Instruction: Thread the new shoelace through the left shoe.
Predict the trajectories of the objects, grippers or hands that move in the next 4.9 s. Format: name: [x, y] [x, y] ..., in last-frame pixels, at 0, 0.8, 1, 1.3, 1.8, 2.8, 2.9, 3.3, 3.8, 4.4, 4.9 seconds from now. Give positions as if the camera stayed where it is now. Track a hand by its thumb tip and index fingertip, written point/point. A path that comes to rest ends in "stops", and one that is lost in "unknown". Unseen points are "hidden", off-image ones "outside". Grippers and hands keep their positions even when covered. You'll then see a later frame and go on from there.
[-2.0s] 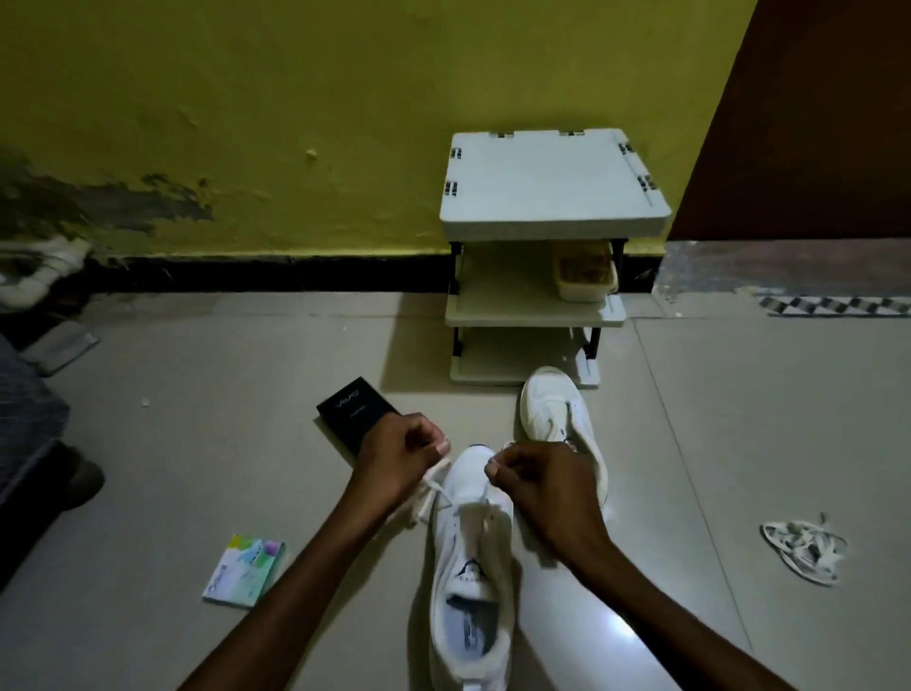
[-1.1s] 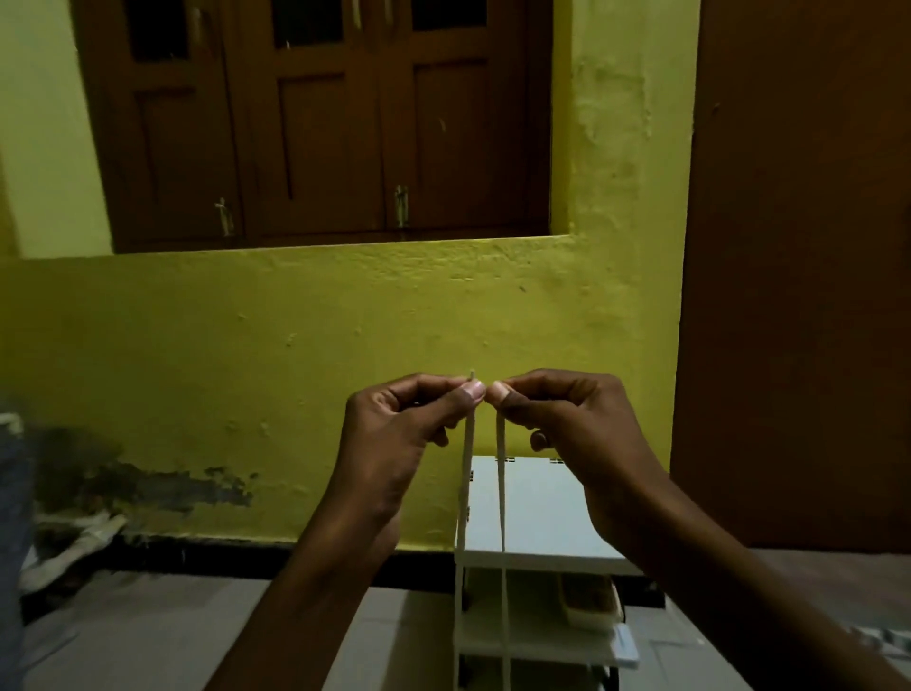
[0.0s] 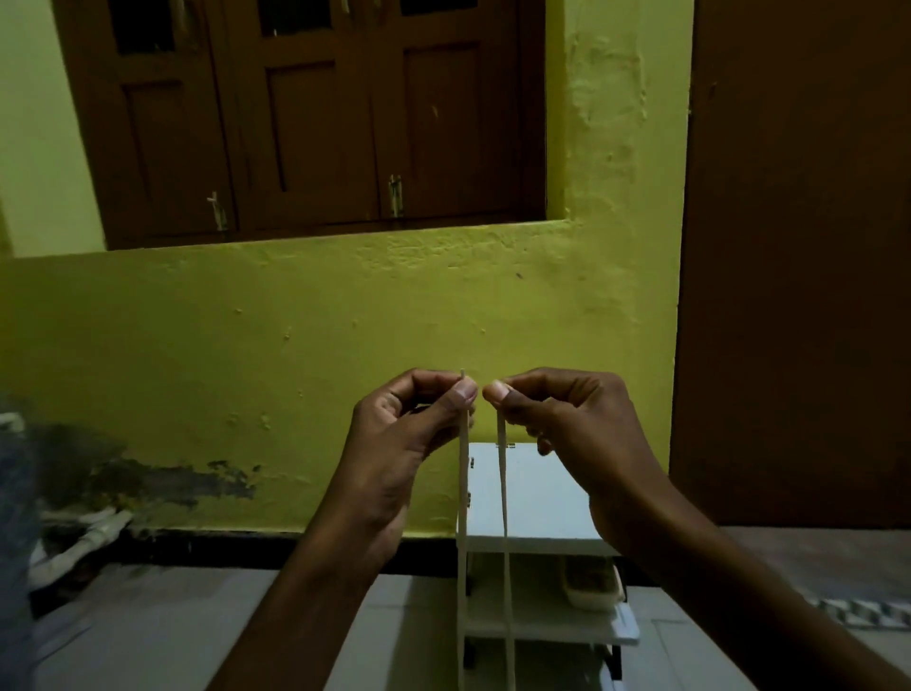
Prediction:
white shoelace: [503, 499] outside outside outside outside outside outside outside outside outside outside
left hand: [474, 392]/[472, 387] outside outside outside outside outside outside outside outside outside outside
right hand: [494, 384]/[490, 395] outside outside outside outside outside outside outside outside outside outside

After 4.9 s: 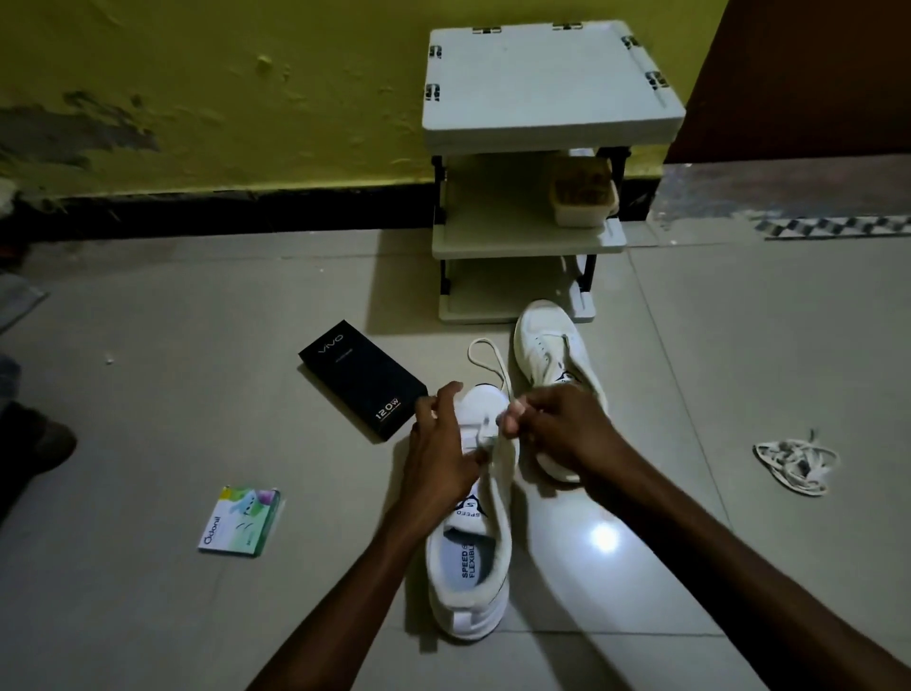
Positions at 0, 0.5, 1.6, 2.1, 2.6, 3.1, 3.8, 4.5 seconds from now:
white sneaker: [471, 513] [482, 516] [483, 511] [484, 509] [487, 525] stops
white shoelace: [498, 406] [516, 397] [522, 457] [512, 448] [523, 469] [467, 453] [467, 448] [467, 446]
left hand: [488, 451]/[462, 385] [486, 456]/[455, 419] [469, 451]/[468, 438] [477, 463]/[458, 429] [462, 466]/[460, 463] [454, 469]/[455, 466] [458, 463]/[459, 462] [458, 474]/[461, 471]
right hand: [509, 401]/[504, 434] [520, 313]/[512, 348] [494, 381]/[489, 380] [483, 344]/[496, 335] [489, 403]/[493, 400] [490, 462]/[491, 468] [476, 461]/[481, 462] [471, 482]/[487, 487]

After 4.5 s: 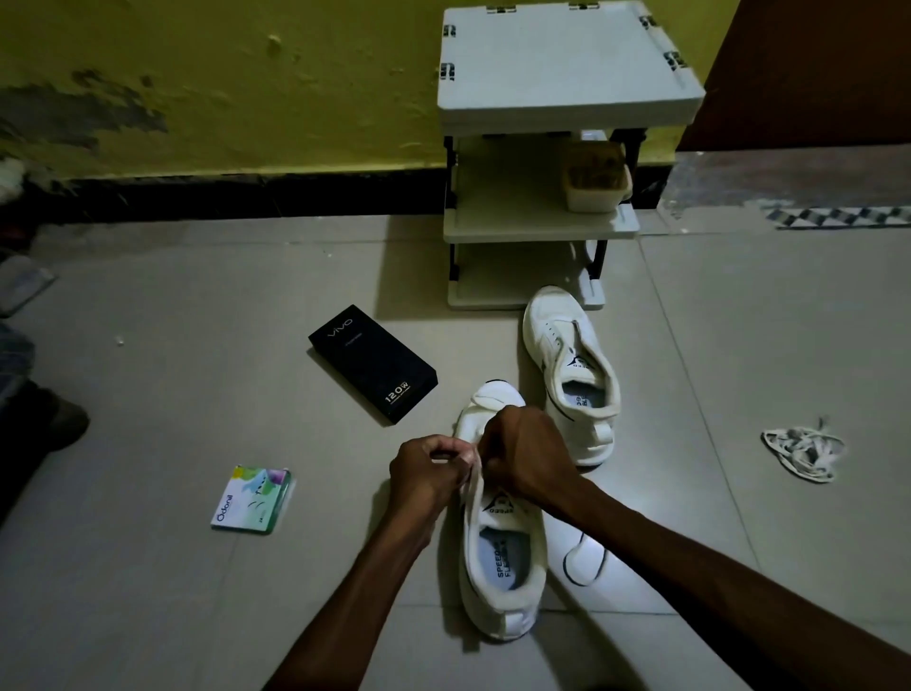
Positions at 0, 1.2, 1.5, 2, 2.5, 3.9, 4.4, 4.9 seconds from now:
white shoelace: [478, 427] [520, 424] [508, 430] [495, 394] [500, 442] [456, 423] [469, 433] [503, 438]
left hand: [468, 456]/[471, 453] [483, 451]/[457, 460] [485, 437]/[485, 463] [486, 301]/[505, 367] [469, 444]/[484, 455] [457, 499]/[444, 489] [443, 459]/[451, 461] [511, 453]/[494, 413]
right hand: [482, 463]/[497, 468] [480, 465]/[500, 488] [485, 466]/[504, 490] [479, 467]/[501, 481] [520, 481]/[518, 461] [525, 480]/[526, 449] [522, 474]/[522, 454] [531, 468]/[528, 457]

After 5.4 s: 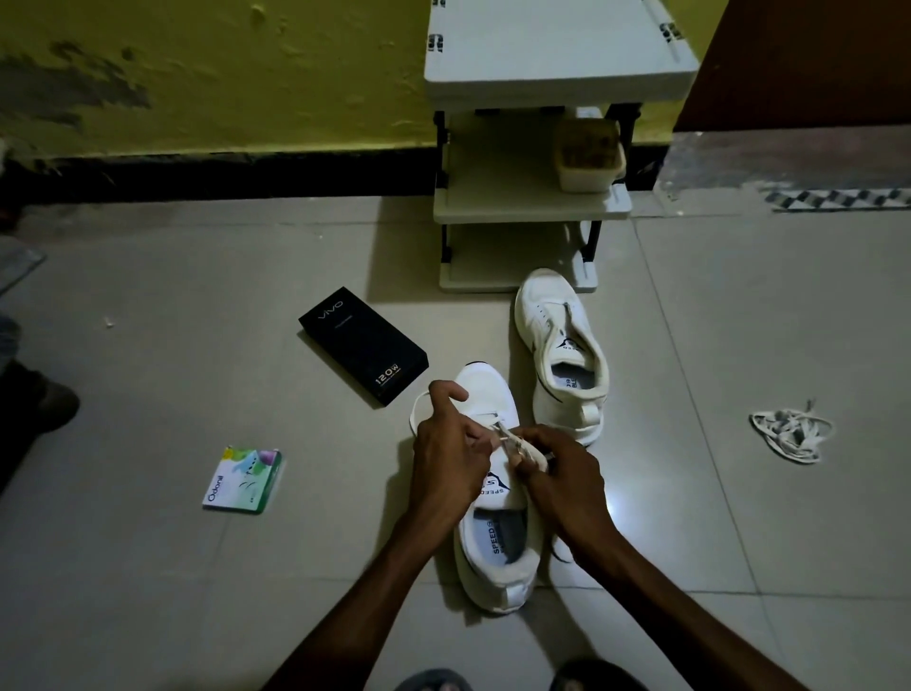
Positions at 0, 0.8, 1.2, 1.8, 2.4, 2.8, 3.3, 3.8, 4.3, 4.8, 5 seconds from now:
white shoelace: [488, 422] [490, 427] [488, 433] [486, 421] [513, 415] [532, 453] [521, 456] [514, 362] [526, 424] [514, 411] [520, 465]
left hand: [488, 435]/[466, 397] [501, 436]/[458, 389] [498, 455]/[472, 408] [465, 371]/[420, 359] [488, 455]/[452, 426] [479, 441]/[456, 423] [479, 438]/[483, 415] [498, 367]/[513, 366] [520, 386]/[529, 392] [463, 404]/[477, 385] [485, 406]/[482, 373]
right hand: [511, 448]/[507, 434] [513, 438]/[503, 443] [511, 431]/[519, 445] [506, 442]/[540, 464] [547, 273]/[556, 329] [578, 542]/[582, 551] [520, 429]/[537, 443] [531, 350]/[552, 393] [527, 389]/[550, 423] [532, 383]/[534, 372] [488, 422]/[477, 423]

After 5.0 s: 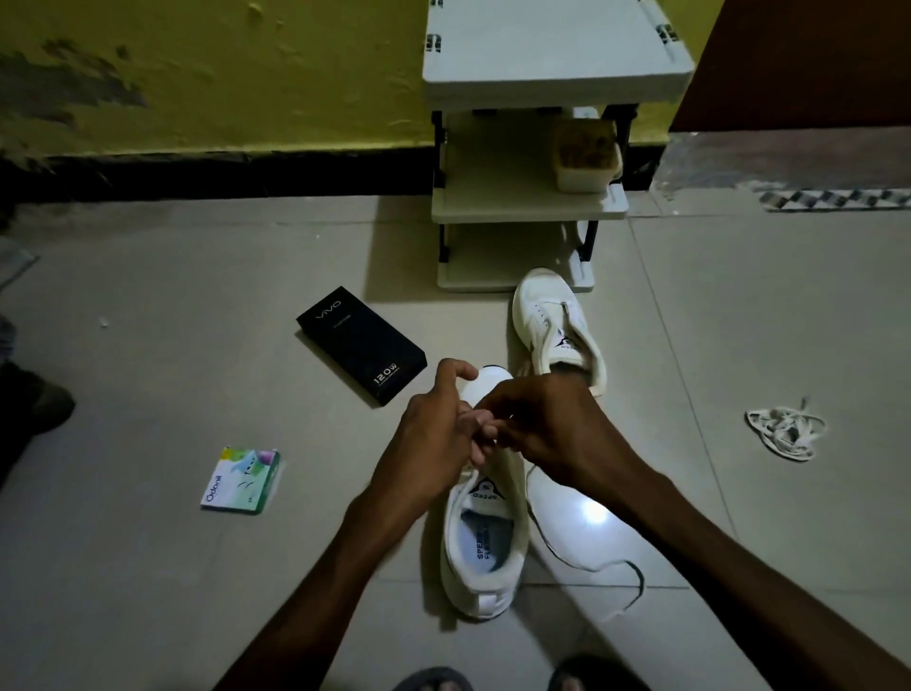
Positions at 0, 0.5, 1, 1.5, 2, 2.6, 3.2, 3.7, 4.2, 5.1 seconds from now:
white shoelace: [520, 463] [482, 436] [475, 434] [468, 439] [464, 437] [480, 434] [473, 382] [493, 438] [499, 439] [521, 456]
left hand: [484, 404]/[481, 372] [464, 450]/[464, 436] [451, 456]/[465, 443] [455, 446]/[465, 447] [427, 411]/[435, 416] [455, 431]/[457, 469] [448, 222]/[487, 240] [464, 402]/[481, 431] [471, 436]/[485, 438] [514, 446]/[494, 384]
right hand: [487, 421]/[476, 422] [503, 445]/[508, 452] [480, 441]/[497, 459] [478, 453]/[487, 464] [485, 465]/[491, 450] [484, 467]/[508, 463] [481, 468]/[505, 467] [517, 457]/[520, 469] [517, 460]/[518, 469] [510, 451]/[511, 460]

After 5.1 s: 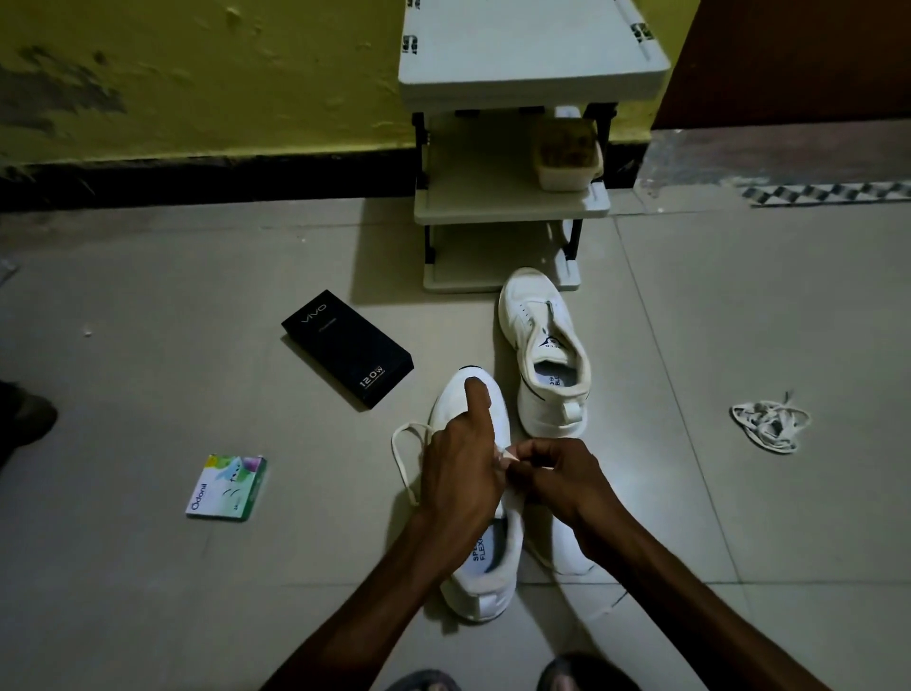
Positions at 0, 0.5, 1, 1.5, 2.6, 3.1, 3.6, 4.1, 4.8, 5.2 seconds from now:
white shoelace: [505, 456] [494, 452] [484, 441] [526, 407] [505, 459] [500, 451] [523, 379] [520, 409] [485, 431] [466, 440]
left hand: [499, 446]/[478, 385] [484, 447]/[474, 372] [481, 452]/[467, 377] [486, 449]/[488, 397] [476, 457]/[457, 420] [473, 436]/[487, 421] [500, 350]/[511, 354] [487, 396]/[496, 403] [470, 427]/[469, 378] [465, 457]/[452, 453]
right hand: [494, 451]/[496, 461] [504, 440]/[491, 457] [495, 457]/[498, 461] [599, 274]/[601, 261] [525, 451]/[527, 477] [516, 456]/[521, 450] [541, 411]/[571, 446] [509, 426]/[511, 445] [491, 443]/[478, 434] [487, 454]/[493, 463]

